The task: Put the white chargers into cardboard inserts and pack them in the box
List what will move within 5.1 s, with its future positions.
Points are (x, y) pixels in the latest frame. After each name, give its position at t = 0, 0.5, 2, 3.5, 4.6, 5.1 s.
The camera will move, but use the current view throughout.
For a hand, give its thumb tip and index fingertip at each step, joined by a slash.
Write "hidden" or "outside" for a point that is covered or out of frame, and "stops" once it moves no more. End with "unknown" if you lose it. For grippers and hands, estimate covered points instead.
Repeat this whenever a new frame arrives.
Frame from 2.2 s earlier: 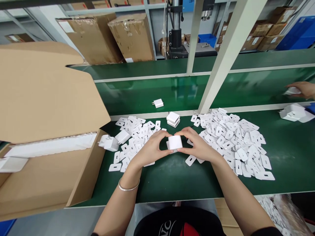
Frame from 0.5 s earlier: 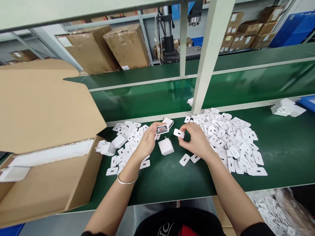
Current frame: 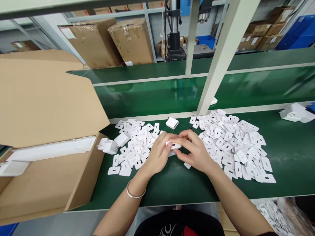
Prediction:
white charger: (173, 143) (171, 143) (187, 135) (174, 138) (172, 142) (169, 146)
white charger: hidden (106, 109) (144, 106) (170, 120) stops
white slotted cover plate: (174, 146) (173, 146) (185, 138) (175, 144) (173, 147) hidden
left hand: (171, 140)/(179, 138) (170, 145)/(178, 138) (150, 104)/(141, 99) (171, 146)/(178, 137) (175, 148)/(174, 138) (170, 152)/(168, 143)
right hand: (176, 146)/(170, 143) (174, 148)/(171, 134) (193, 130)/(184, 133) (176, 145)/(177, 133) (176, 141)/(174, 134) (194, 132)/(195, 130)

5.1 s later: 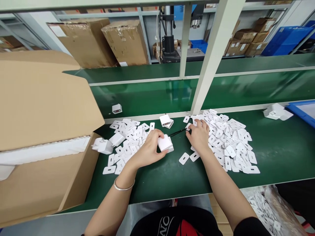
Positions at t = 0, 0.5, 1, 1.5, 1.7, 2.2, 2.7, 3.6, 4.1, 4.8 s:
white charger: (165, 119) (165, 119) (164, 117) (177, 118) (181, 119) (186, 121) (181, 127) (181, 129) (179, 131) (174, 133)
white slotted cover plate: hidden (190, 131) (193, 129) (185, 121) (185, 122) (186, 124) (182, 131) (181, 134) (179, 138) hidden
left hand: (166, 149)/(163, 140) (163, 126)/(161, 118) (162, 116)/(164, 115) (179, 120)/(179, 114) (182, 121)/(181, 115) (188, 123)/(189, 117) (181, 131)/(182, 123) (179, 133)/(182, 125) (174, 137)/(179, 130) (173, 141)/(175, 131)
right hand: (188, 130)/(189, 128) (190, 132)/(190, 131) (193, 129)/(192, 131) (190, 120)/(190, 120) (190, 121)/(190, 123) (192, 121)/(186, 114) (187, 126)/(181, 120) (187, 130)/(182, 122) (178, 137)/(179, 124) (177, 137)/(175, 125)

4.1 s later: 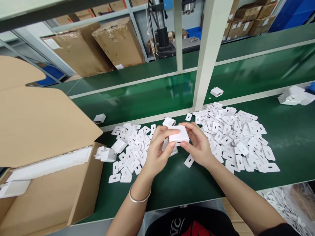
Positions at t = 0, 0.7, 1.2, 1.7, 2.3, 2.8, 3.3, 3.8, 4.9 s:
white charger: (179, 134) (174, 137) (171, 139) (166, 142) stops
white charger: (100, 119) (100, 119) (100, 119) (100, 119) (155, 106) (155, 105) (138, 136) (142, 130) (96, 147)
white slotted cover plate: hidden hidden hidden hidden hidden (190, 121) (189, 124) (190, 129) (137, 138)
left hand: (174, 142)/(179, 132) (174, 145)/(175, 134) (171, 146)/(172, 138) (136, 123)/(139, 124) (157, 111)/(152, 99) (155, 102)/(156, 101) (138, 127)/(151, 123) (136, 123)/(151, 120) (136, 137)/(147, 128)
right hand: (178, 142)/(178, 125) (177, 141)/(175, 127) (172, 148)/(172, 131) (170, 146)/(166, 134) (182, 125)/(183, 115) (187, 126)/(189, 122) (190, 124)/(189, 126) (189, 128)/(188, 128) (143, 142)/(130, 136)

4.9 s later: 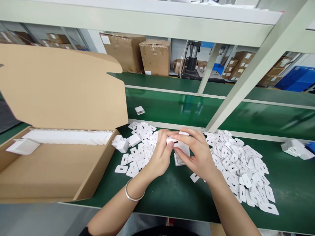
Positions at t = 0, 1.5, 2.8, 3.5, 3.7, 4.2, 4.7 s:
white charger: (173, 140) (187, 148) (195, 159) (192, 151) (194, 150) (197, 153) (190, 152)
white slotted cover plate: (173, 142) (185, 156) (188, 173) (187, 162) (191, 156) (191, 161) hidden
left hand: (171, 140)/(178, 135) (181, 155)/(189, 144) (187, 181)/(196, 158) (181, 157)/(185, 143) (186, 161)/(187, 141) (188, 162)/(191, 151) (183, 164)/(183, 138)
right hand: (178, 146)/(173, 138) (188, 153)/(186, 140) (189, 179)/(190, 150) (192, 160)/(190, 145) (197, 153)/(190, 145) (189, 158)/(190, 146) (188, 158)/(187, 144)

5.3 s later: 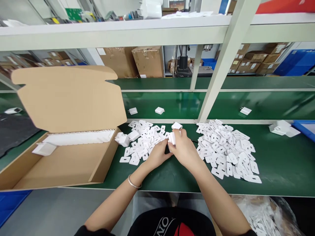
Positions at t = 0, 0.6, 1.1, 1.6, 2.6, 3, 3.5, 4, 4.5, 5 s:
white charger: (175, 159) (175, 171) (178, 171) (67, 145) (66, 144) (56, 143) (56, 144) (56, 145) stops
white charger: (177, 159) (179, 174) (182, 173) (75, 145) (75, 143) (65, 143) (64, 144) (63, 145) stops
white charger: (178, 156) (183, 177) (184, 177) (78, 145) (81, 141) (70, 142) (64, 141) (66, 144) (69, 146) (69, 146)
white charger: (172, 138) (189, 181) (191, 179) (90, 145) (89, 140) (77, 142) (71, 141) (66, 142) (76, 146) (76, 146)
white charger: hidden (169, 166) (173, 166) (71, 143) hidden hidden hidden hidden (48, 147) (48, 147)
left hand: (171, 151)/(172, 145) (169, 179)/(169, 159) (176, 177)/(178, 162) (71, 151)/(73, 137) (92, 144)/(67, 136) (72, 146)/(45, 136) (77, 141)/(47, 138) (79, 141)/(52, 137) (144, 131)/(144, 122) (178, 129)/(181, 124)
right hand: (171, 142)/(171, 132) (184, 183)/(186, 163) (183, 178)/(184, 168) (85, 150)/(85, 138) (88, 166)/(95, 169) (90, 165)/(94, 169) (91, 166)/(93, 170) (84, 177)/(85, 170) (200, 134)/(201, 131) (214, 137)/(217, 133)

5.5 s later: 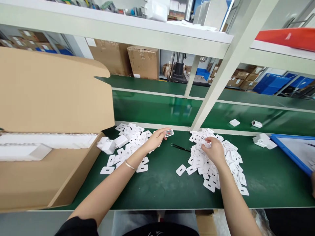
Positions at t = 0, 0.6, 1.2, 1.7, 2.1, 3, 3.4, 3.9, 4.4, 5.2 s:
white charger: (169, 132) (165, 147) (167, 150) (177, 142) (180, 142) (170, 148) (169, 150) (169, 147) stops
white charger: hidden (136, 113) (136, 113) (136, 113) (159, 121) (169, 138) stops
white slotted cover plate: (208, 144) (169, 148) (167, 151) (176, 144) (179, 144) (169, 152) (168, 153) (169, 148) (170, 151) (168, 152)
left hand: (165, 131)/(171, 129) (165, 143)/(171, 147) (166, 149)/(172, 146) (157, 117)/(155, 113) (159, 125)/(158, 120) (167, 151)/(171, 147) (165, 148)/(169, 148) (168, 149)/(171, 144) (168, 146)/(167, 143) (167, 146)/(166, 144)
right hand: (204, 144)/(205, 141) (168, 150)/(163, 145) (170, 147)/(168, 144) (178, 141)/(176, 141) (181, 139)/(179, 140) (173, 147)/(170, 145) (171, 147)/(169, 147) (170, 147)/(169, 146) (171, 146)/(173, 143) (172, 145)/(171, 142)

